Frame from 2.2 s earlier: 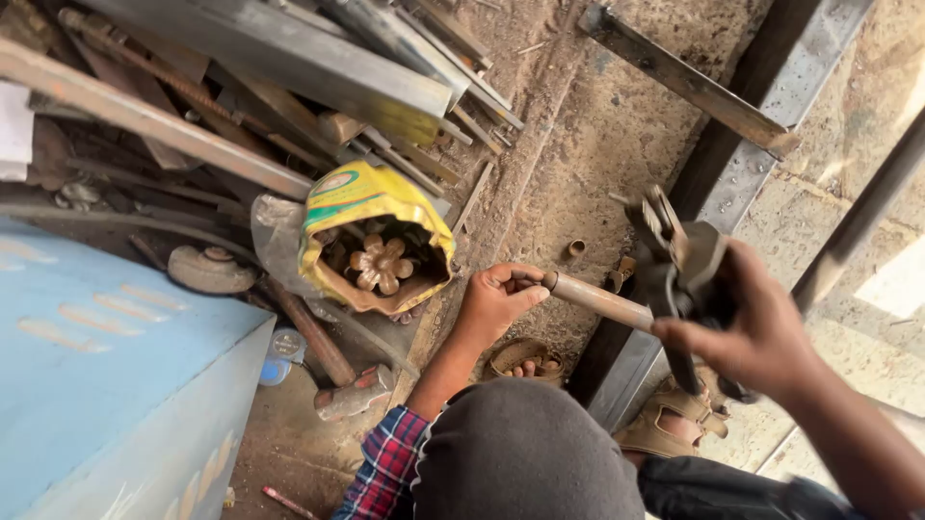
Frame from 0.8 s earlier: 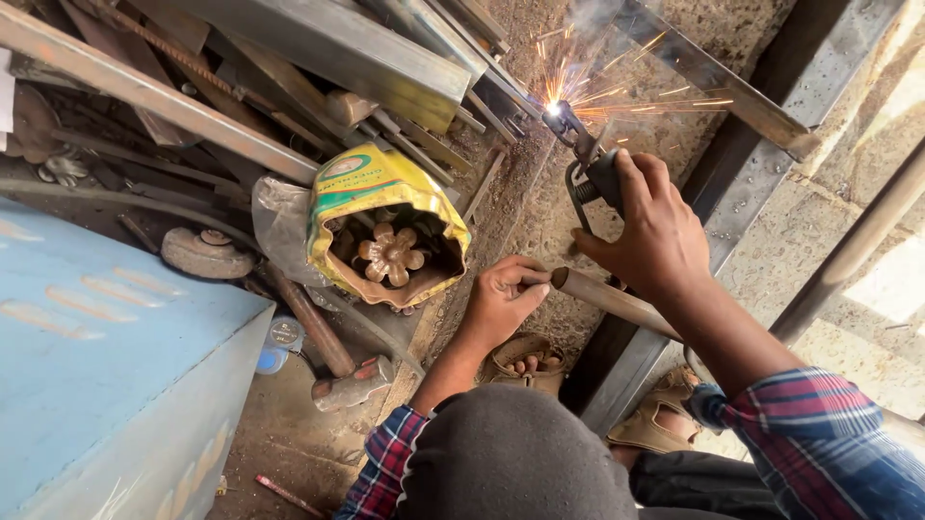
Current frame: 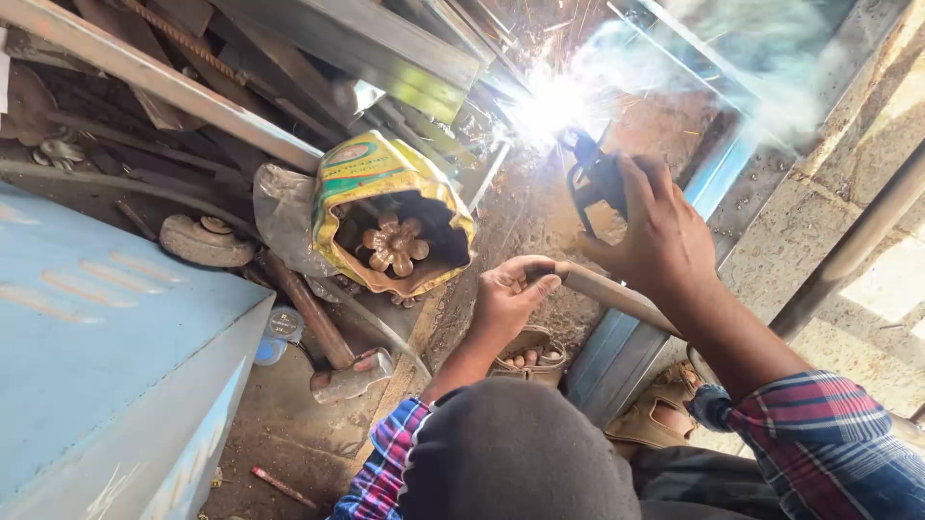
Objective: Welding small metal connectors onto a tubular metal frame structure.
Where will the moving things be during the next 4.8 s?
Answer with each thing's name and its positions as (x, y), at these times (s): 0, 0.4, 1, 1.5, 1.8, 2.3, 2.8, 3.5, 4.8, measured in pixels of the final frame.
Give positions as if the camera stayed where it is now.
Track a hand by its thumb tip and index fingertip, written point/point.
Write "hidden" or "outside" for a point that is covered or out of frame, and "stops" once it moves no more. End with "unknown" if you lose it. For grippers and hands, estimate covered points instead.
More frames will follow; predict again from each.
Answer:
black welding electrode holder: (607, 181) (653, 242) (668, 291) (669, 295) (670, 296) (674, 286) (668, 293) stops
right hand: (580, 242)/(625, 155) (620, 297)/(656, 204) (658, 361)/(679, 281) (657, 368)/(678, 276) (648, 366)/(674, 275) (659, 353)/(685, 263) (653, 352)/(677, 269) (659, 355)/(682, 272) (659, 351)/(673, 270)

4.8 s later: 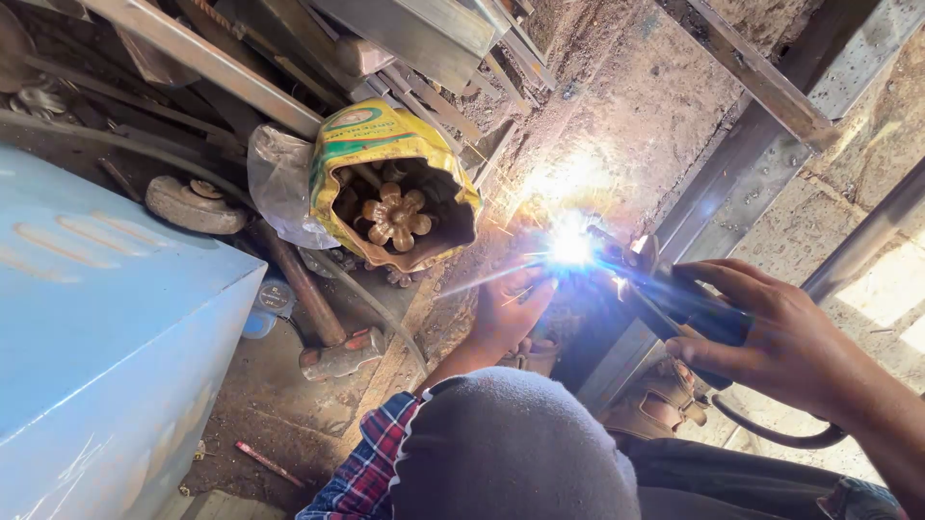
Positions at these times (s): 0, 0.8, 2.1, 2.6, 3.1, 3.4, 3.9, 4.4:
black welding electrode holder: (679, 296) (682, 295) (715, 322) (597, 371) (599, 347) stops
left hand: (551, 284)/(557, 267) (552, 282)/(557, 273) (548, 270)/(554, 258) (476, 261)/(475, 250) (488, 260)/(481, 241) (489, 261)/(482, 241) (489, 260)/(484, 260) (495, 262)/(488, 243)
right hand: (667, 352)/(682, 270) (662, 336)/(685, 260) (698, 374)/(720, 272) (620, 429)/(592, 341) (605, 391)/(603, 315) stops

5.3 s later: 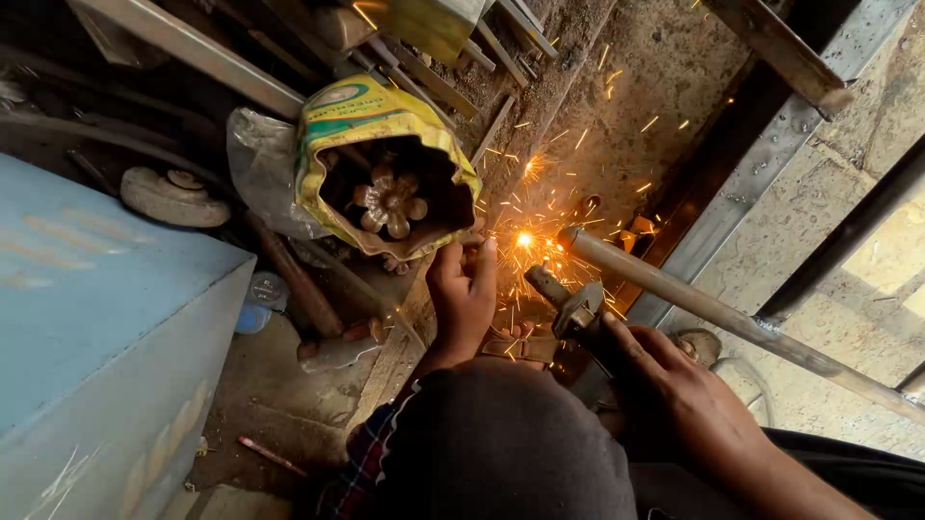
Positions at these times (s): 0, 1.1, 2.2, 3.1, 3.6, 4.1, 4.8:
black welding electrode holder: (596, 332) (605, 333) (607, 333) (694, 305) (762, 288) (805, 172) (747, 169)
yellow bag of metal parts: (387, 168) (387, 168) (387, 168) (387, 168) (387, 168) (387, 168) (486, 214)
left hand: (490, 245)/(485, 245) (490, 249)/(477, 230) (490, 248)/(484, 238) (531, 307)/(530, 309) (379, 231)/(356, 219) (308, 164)/(261, 143) (375, 239)/(369, 156)
right hand: (618, 385)/(605, 307) (622, 379)/(628, 298) (617, 392)/(626, 305) (687, 385)/(720, 288) (711, 367)/(739, 203) (751, 264)/(779, 170) (596, 190)/(574, 119)

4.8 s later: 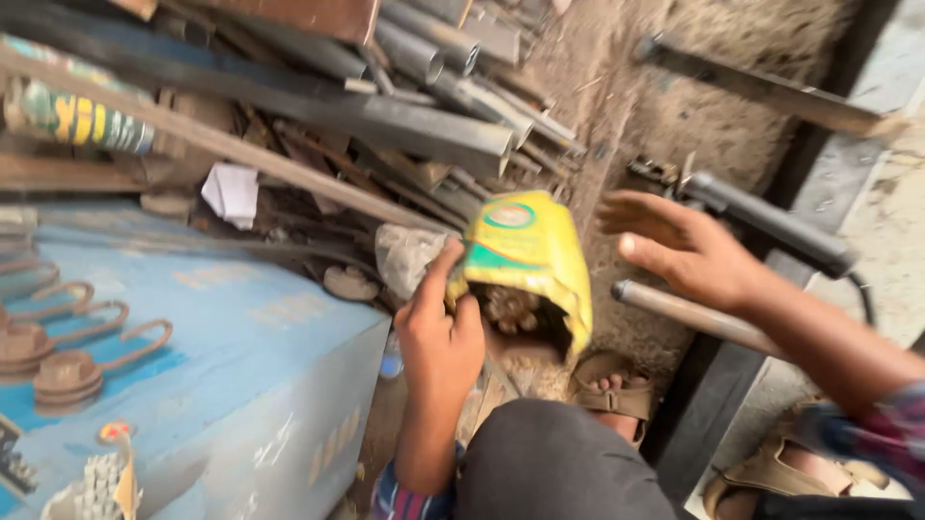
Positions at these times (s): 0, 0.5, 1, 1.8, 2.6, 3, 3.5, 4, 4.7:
yellow bag of metal parts: (523, 272) outside outside outside outside outside outside outside outside
left hand: (458, 291)/(452, 243) (697, 207)/(709, 165) outside outside outside outside outside outside outside
right hand: (618, 251)/(609, 201) outside outside outside outside outside outside outside outside

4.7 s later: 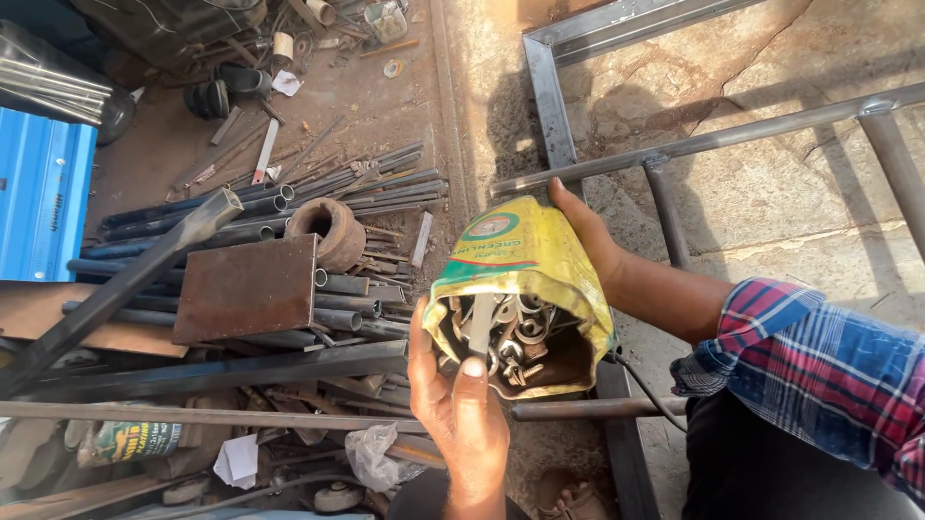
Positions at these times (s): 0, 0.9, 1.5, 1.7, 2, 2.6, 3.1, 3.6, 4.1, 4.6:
yellow bag of metal parts: (520, 296) (501, 298) (528, 316) (529, 306) (531, 281) (500, 278) (510, 273) (501, 264) (524, 260) (520, 258)
left hand: (475, 359)/(426, 306) (452, 332)/(425, 282) (451, 318)/(441, 284) (437, 327)/(440, 309) (502, 333)/(466, 300) (448, 316)/(445, 275) (453, 305)/(455, 265) (441, 287)/(440, 257) (452, 316)/(464, 266) (420, 309)/(455, 271)
right hand: (552, 178)/(492, 218) (551, 211)/(493, 242) (552, 235)/(505, 269) (549, 228)/(507, 254) (548, 209)/(492, 231) (524, 200)/(476, 238) (537, 185)/(480, 218) (538, 179)/(475, 212) (544, 174)/(469, 218) (553, 171)/(488, 205)

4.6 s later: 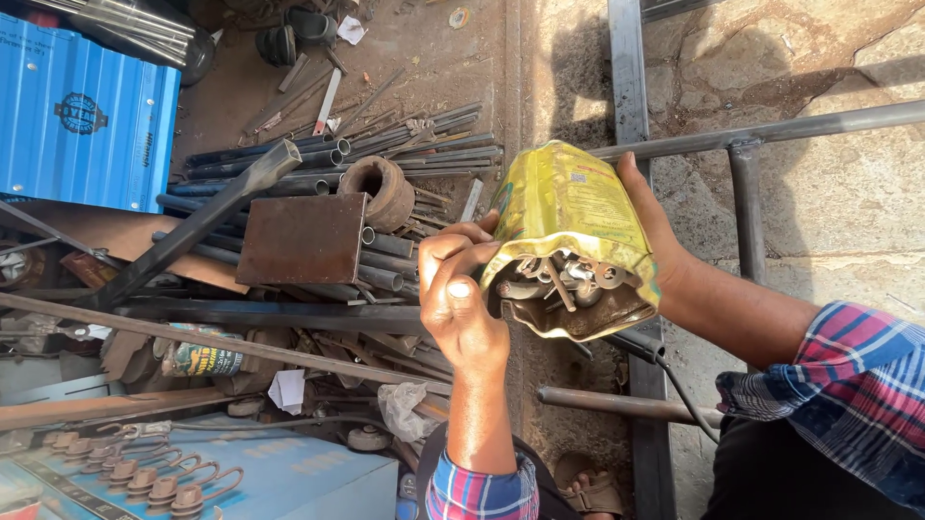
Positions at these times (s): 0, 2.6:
yellow bag of metal parts: (571, 240) (802, 284)
left hand: (459, 284)/(501, 249) (472, 356)/(480, 342)
right hand: (627, 155)/(549, 182) (713, 262)/(700, 251)

